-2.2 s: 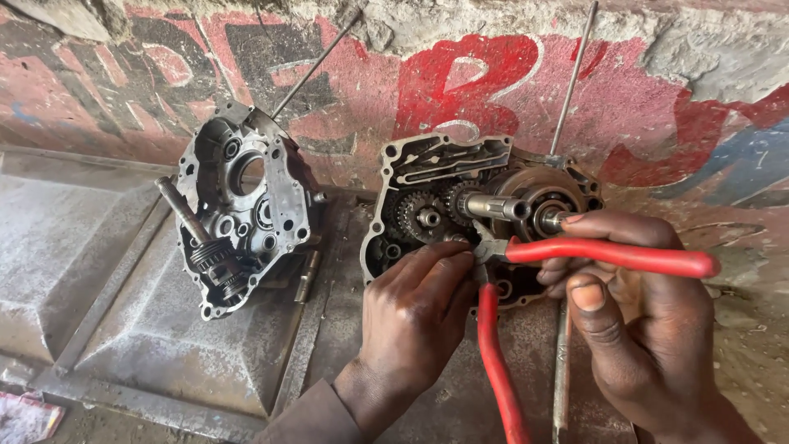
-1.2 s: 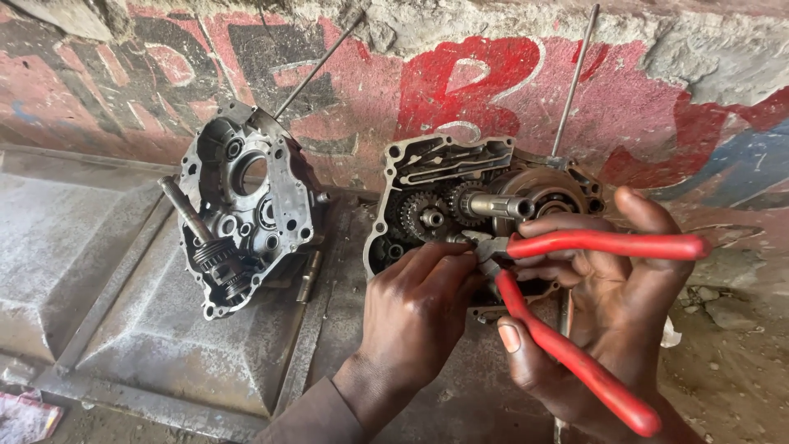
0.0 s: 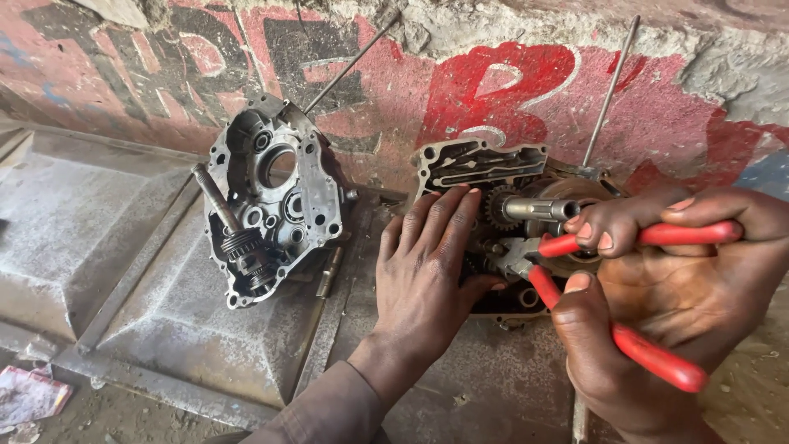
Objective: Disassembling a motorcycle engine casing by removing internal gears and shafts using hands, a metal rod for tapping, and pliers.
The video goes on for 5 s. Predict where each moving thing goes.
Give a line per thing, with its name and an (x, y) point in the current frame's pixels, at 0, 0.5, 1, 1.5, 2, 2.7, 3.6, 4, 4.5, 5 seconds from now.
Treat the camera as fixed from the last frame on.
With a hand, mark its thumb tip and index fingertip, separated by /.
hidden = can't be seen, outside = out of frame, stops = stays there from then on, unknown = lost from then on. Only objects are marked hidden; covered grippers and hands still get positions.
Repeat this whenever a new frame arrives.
red-handled pliers: (546, 264) (592, 262) (774, 334) (720, 341) (689, 314) (647, 297) (597, 393) (566, 378) (575, 369) (550, 379)
short steel pin: (496, 249) (514, 248) (579, 274) (545, 284) (555, 298) (505, 275) hidden hidden hidden hidden
left hand: (497, 284)/(475, 193) (503, 282)/(474, 192) (503, 285)/(477, 193) (501, 284)/(473, 193) (481, 288)/(476, 199) (489, 295)/(481, 268) (423, 289)/(439, 299) (465, 261)/(455, 202) (474, 271)/(482, 192) (488, 256)/(468, 176)
right hand: (582, 273)/(685, 226) (580, 268)/(686, 228) (694, 365)/outside outside outside (747, 308)/outside (593, 349)/(578, 349) (546, 338)/(539, 354) (557, 320)/(543, 329) (525, 318)/(508, 317)

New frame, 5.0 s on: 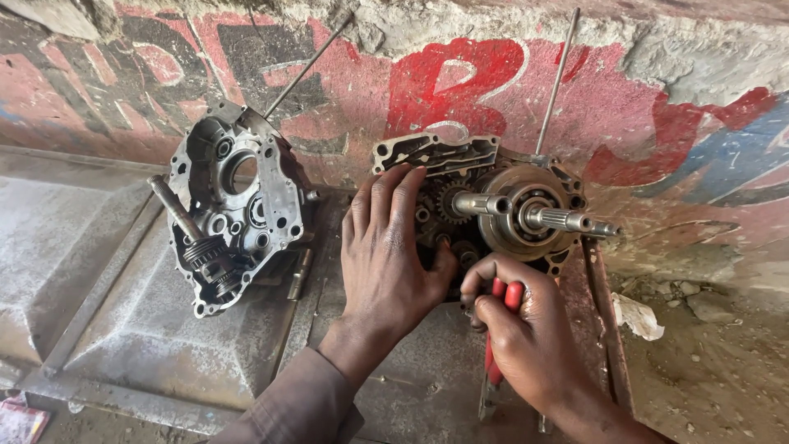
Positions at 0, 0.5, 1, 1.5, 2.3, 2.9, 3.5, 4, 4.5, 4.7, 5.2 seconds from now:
red-handled pliers: (496, 361) (505, 351) (514, 359) (502, 377) stops
left hand: (446, 249)/(420, 172) (453, 244)/(420, 172) (445, 246)/(418, 167) (426, 263)/(414, 169) (415, 279)/(416, 180) (390, 278)/(404, 173) (378, 250)/(395, 171) (380, 259)/(406, 176) (403, 259)/(410, 181) (405, 259)/(410, 180) (419, 251)/(411, 179)
right hand: (484, 305)/(467, 306) (491, 287)/(525, 308) (489, 289)/(497, 296) (447, 268)/(448, 241) (442, 277)/(429, 253) (434, 293)/(416, 265) (439, 307)/(411, 280) (433, 307)/(412, 294) (421, 291)/(424, 270) (419, 294)/(419, 273) (429, 282)/(424, 279)

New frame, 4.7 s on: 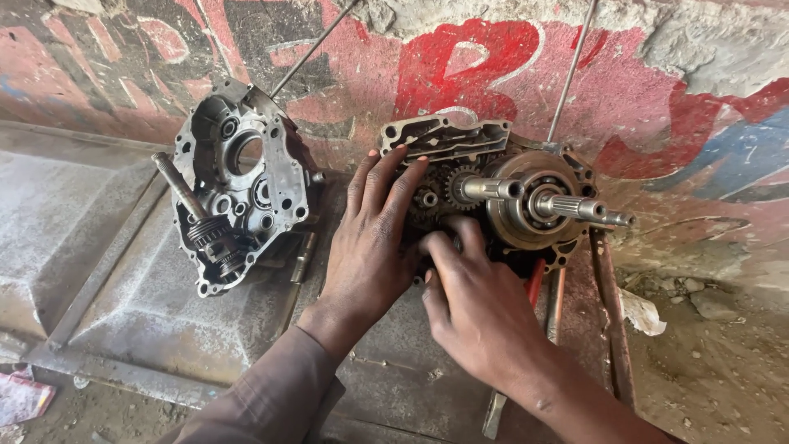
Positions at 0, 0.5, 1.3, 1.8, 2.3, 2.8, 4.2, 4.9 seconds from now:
left hand: (412, 245)/(420, 164) (427, 236)/(421, 162) (413, 225)/(418, 167) (389, 235)/(415, 153) (409, 229)/(372, 160) (417, 229)/(380, 163) (370, 228)/(371, 195) (369, 223)/(370, 192)
right hand: (426, 279)/(426, 259) (437, 267)/(431, 264) (449, 268)/(446, 226) (449, 259)/(456, 228) (431, 281)/(428, 248) (446, 268)/(440, 253) (409, 304)/(402, 252) (412, 299)/(407, 278)

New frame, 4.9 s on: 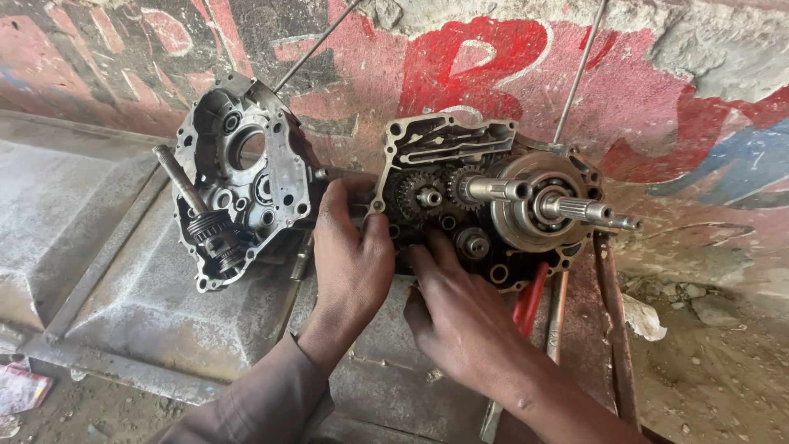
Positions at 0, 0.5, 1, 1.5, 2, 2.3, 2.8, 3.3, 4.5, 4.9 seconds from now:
left hand: (371, 220)/(372, 188) (368, 229)/(369, 188) (392, 237)/(390, 234) (397, 247)/(394, 236) (378, 251)/(399, 237) (362, 226)/(387, 220) (359, 215)/(385, 199) (357, 204)/(375, 187) (400, 233)/(411, 233) (427, 243)/(421, 231)
right hand: (412, 297)/(408, 276) (409, 296)/(403, 271) (421, 292)/(422, 272) (419, 294)/(421, 278) (418, 286)/(392, 256) (411, 283)/(411, 281) (423, 279)/(391, 263) (398, 288)/(381, 277) (431, 288)/(428, 257) (480, 266)/(462, 233)

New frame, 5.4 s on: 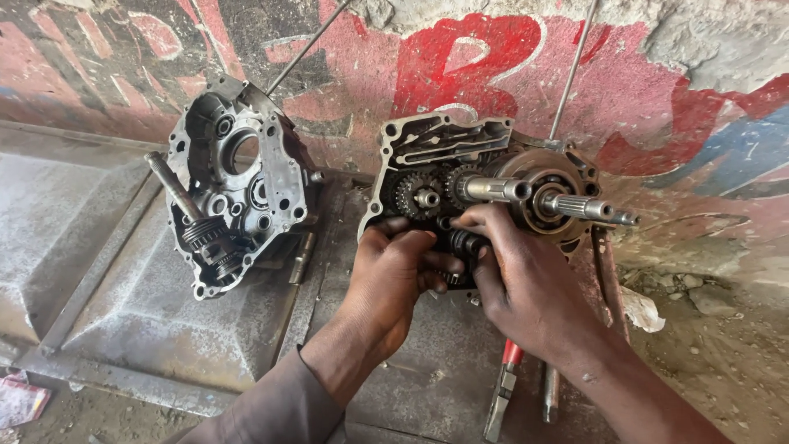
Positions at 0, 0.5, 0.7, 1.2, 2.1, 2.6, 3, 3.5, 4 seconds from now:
left hand: (432, 236)/(434, 229) (414, 208)/(443, 232) (403, 198)/(420, 229) (403, 197)/(424, 225) (400, 199)/(416, 232) (415, 207)/(428, 236) (425, 218)/(444, 243) (436, 229)/(457, 261) (384, 205)/(410, 228)
right hand: (487, 261)/(461, 224) (466, 281)/(443, 252) (472, 271)/(450, 254) (459, 254)/(456, 226) (467, 250)/(462, 233) (468, 248)/(463, 230) (464, 254)/(472, 227) (468, 268)/(486, 241) (462, 266)/(481, 231)

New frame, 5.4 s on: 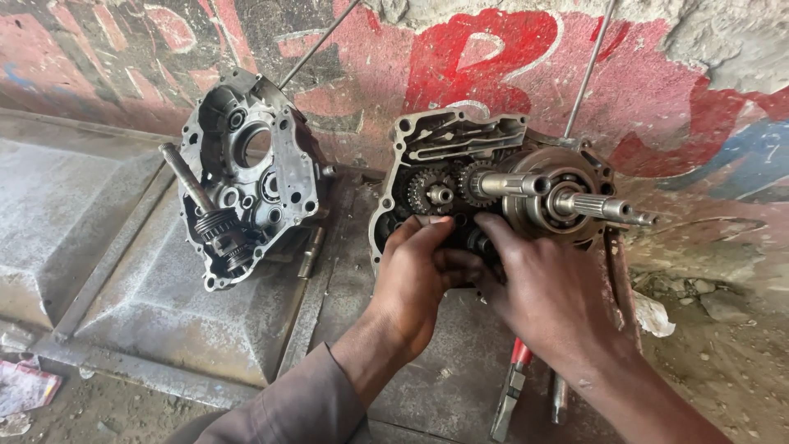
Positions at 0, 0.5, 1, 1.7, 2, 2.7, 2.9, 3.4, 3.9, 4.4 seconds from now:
left hand: (447, 224)/(450, 227) (428, 214)/(452, 233) (448, 233)/(469, 234) (453, 205)/(447, 184) (454, 203)/(444, 195) (454, 203)/(444, 195) (464, 202)/(452, 191) (393, 133)/(429, 167) (425, 156)/(424, 186) (425, 154)/(432, 176)
right hand: (486, 277)/(478, 217) (482, 268)/(460, 212) (468, 262)/(472, 220) (522, 198)/(537, 166) (562, 189)/(550, 153) (532, 191)/(534, 159) (534, 191)/(534, 158) (527, 185)/(535, 160) (534, 189)/(531, 174) (513, 190)/(522, 177)

